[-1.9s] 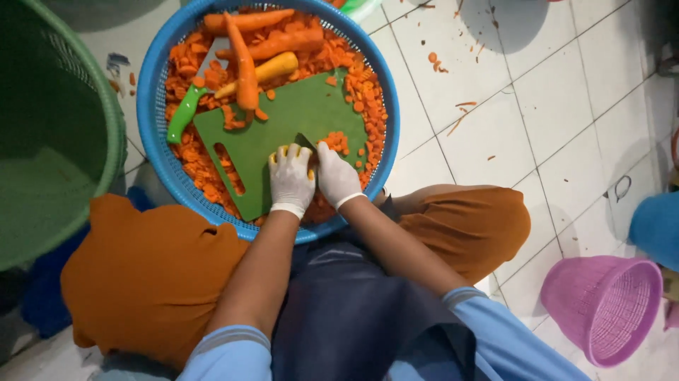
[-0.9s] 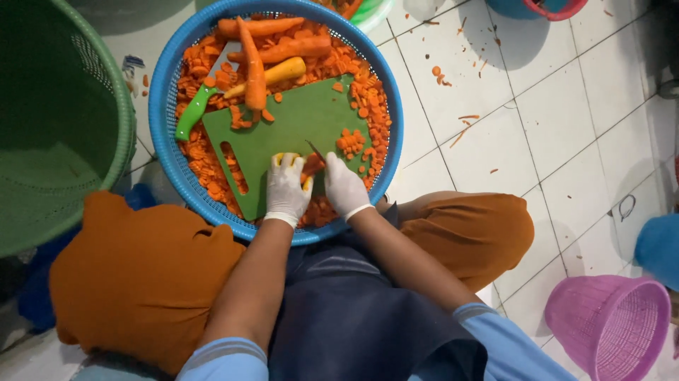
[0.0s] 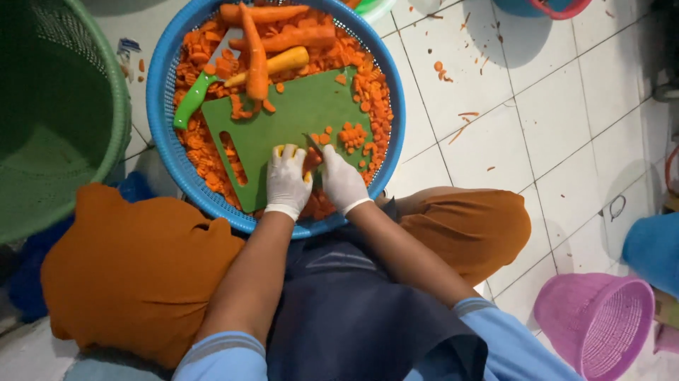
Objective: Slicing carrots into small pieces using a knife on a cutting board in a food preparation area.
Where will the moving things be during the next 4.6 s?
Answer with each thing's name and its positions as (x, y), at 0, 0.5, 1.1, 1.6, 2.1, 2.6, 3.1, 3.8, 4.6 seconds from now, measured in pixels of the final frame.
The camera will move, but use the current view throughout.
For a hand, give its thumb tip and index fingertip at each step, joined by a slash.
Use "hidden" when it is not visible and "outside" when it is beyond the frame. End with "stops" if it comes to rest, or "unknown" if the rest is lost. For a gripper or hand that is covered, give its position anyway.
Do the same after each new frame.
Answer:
crinkle-cut knife: (315, 148) (311, 144) (309, 144) (356, 125) (328, 150) (321, 127) (311, 129) (337, 124) (301, 136)
bunch of partly cut carrots: (310, 160) (308, 160) (307, 160) (282, 153) (277, 155) (277, 154) (279, 155) (281, 153) (285, 156)
left hand: (310, 176)/(305, 159) (308, 176)/(303, 154) (307, 174)/(304, 156) (290, 165)/(276, 146) (289, 164)/(272, 146) (291, 163)/(272, 145) (292, 164)/(274, 147) (289, 176)/(268, 142) (295, 173)/(278, 150)
right hand: (328, 168)/(326, 150) (326, 161)/(323, 146) (326, 163)/(321, 152) (355, 144)/(360, 133) (342, 168)/(340, 148) (332, 146)/(334, 124) (327, 146)/(325, 132) (345, 138)/(347, 129) (316, 153)/(312, 134)

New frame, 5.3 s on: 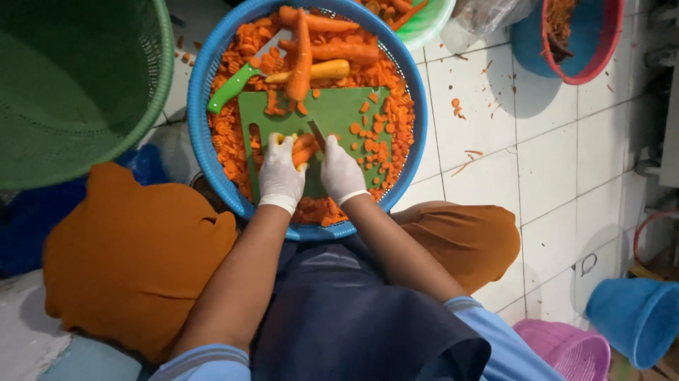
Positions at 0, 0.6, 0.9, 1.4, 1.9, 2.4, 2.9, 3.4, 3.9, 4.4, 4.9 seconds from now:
crinkle-cut knife: (318, 137) (330, 135) (320, 136) (323, 137) (327, 132) (319, 137) (315, 137) (351, 136) (335, 137) (317, 142) (349, 127)
left hand: (306, 167)/(295, 143) (315, 169)/(306, 145) (316, 168)/(309, 143) (312, 167)/(307, 147) (317, 168)/(308, 144) (313, 170)/(308, 143) (312, 170)/(307, 147) (313, 171)/(302, 147) stops
right hand: (328, 158)/(329, 142) (339, 154)/(342, 138) (333, 156)/(332, 139) (332, 159)/(332, 142) (337, 148)/(339, 139) (330, 161)/(331, 139) (328, 162)/(329, 140) (354, 151)/(361, 136) (342, 153)/(344, 139) (333, 160)/(329, 143) (353, 145)/(356, 138)

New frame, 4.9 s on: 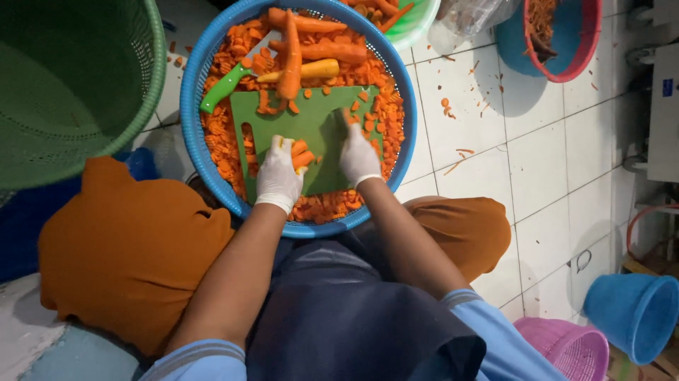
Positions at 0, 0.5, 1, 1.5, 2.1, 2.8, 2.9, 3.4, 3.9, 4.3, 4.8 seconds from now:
crinkle-cut knife: (342, 124) (338, 113) (375, 98) (329, 145) (327, 140) (331, 141) (329, 139) (326, 150) (327, 145) (341, 136) (329, 146)
bunch of partly cut carrots: (300, 155) (297, 156) (320, 157) (320, 156) (317, 156) stops
left hand: (306, 172)/(293, 147) (303, 171)/(285, 141) (325, 175)/(316, 147) (318, 172)/(313, 150) (320, 171)/(310, 148) (322, 171)/(312, 147) (322, 172)/(313, 148) (317, 171)/(312, 150) (319, 171)/(309, 146) stops
right hand: (346, 142)/(348, 135) (350, 127)/(347, 120) (376, 115)/(381, 107) (342, 166)/(343, 149) (335, 156)/(339, 144) (340, 161)/(343, 141) (339, 156)/(341, 136) (337, 168)/(338, 149) (334, 162)/(339, 152) (350, 153)/(353, 145) (346, 160)/(344, 141)

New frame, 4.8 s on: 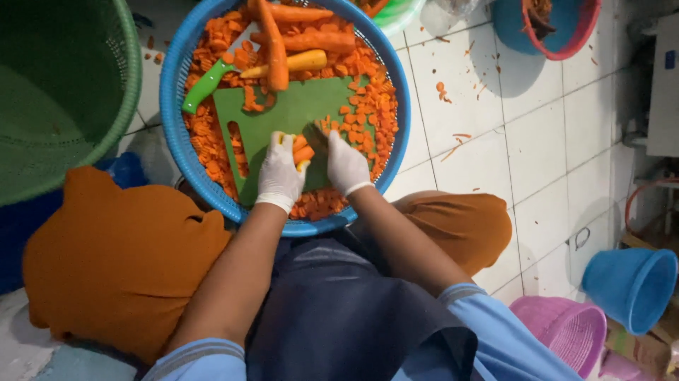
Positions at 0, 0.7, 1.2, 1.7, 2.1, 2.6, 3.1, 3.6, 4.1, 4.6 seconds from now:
crinkle-cut knife: (317, 139) (307, 140) (316, 136) (325, 131) (321, 130) (335, 123) (371, 94) (325, 141) (311, 138) (320, 139)
right hand: (336, 153)/(333, 133) (319, 161)/(320, 138) (325, 150)/(328, 137) (331, 149)/(334, 135) (326, 151)/(332, 134) (336, 135)/(344, 119) (378, 108)/(381, 94) (335, 158)/(338, 141) (322, 160)/(324, 139) (327, 153)/(334, 140)

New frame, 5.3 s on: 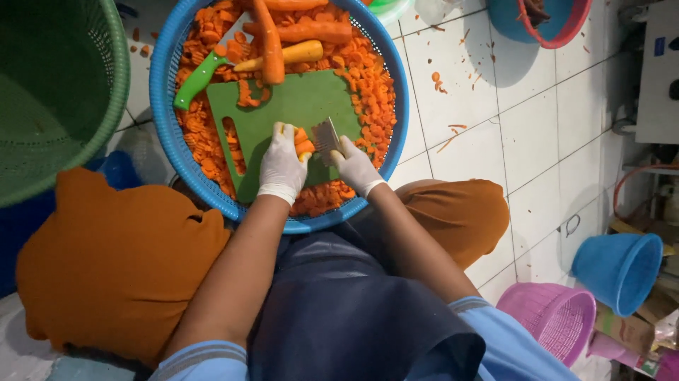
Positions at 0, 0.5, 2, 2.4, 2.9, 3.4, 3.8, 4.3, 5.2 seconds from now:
crinkle-cut knife: (327, 141) (336, 154) (328, 142) (341, 122) (315, 135) (313, 132) (312, 137) (315, 136) (325, 127)
right hand: (329, 155)/(337, 139) (339, 163)/(334, 156) (330, 159)/(333, 150) (347, 141)/(350, 130) (328, 157)/(329, 136) (322, 154)/(325, 138) (322, 158)/(324, 141) (328, 155)/(326, 141) (333, 146)/(339, 123)

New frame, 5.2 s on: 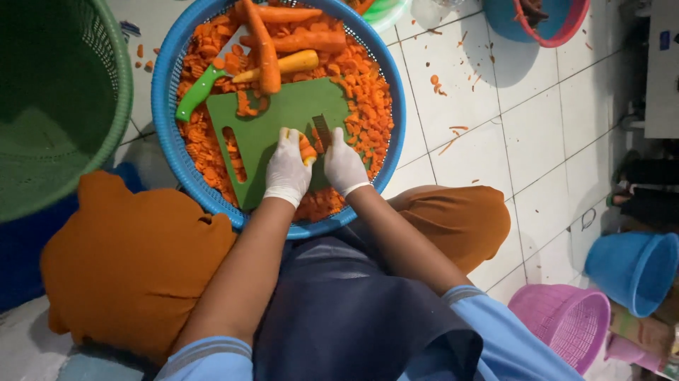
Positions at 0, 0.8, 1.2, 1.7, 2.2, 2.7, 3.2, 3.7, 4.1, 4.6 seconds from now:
crinkle-cut knife: (323, 132) (334, 126) (325, 133) (314, 135) (310, 135) (323, 138) (344, 130) (322, 124) (328, 123) (314, 133)
right hand: (331, 151)/(336, 128) (339, 140)/(346, 122) (333, 150)/(336, 131) (326, 159)/(328, 133) (322, 155)/(323, 131) (333, 149)/(337, 139) (350, 143)/(352, 131) (334, 142)/(333, 126) (336, 138)/(338, 121) (328, 147)/(326, 125)

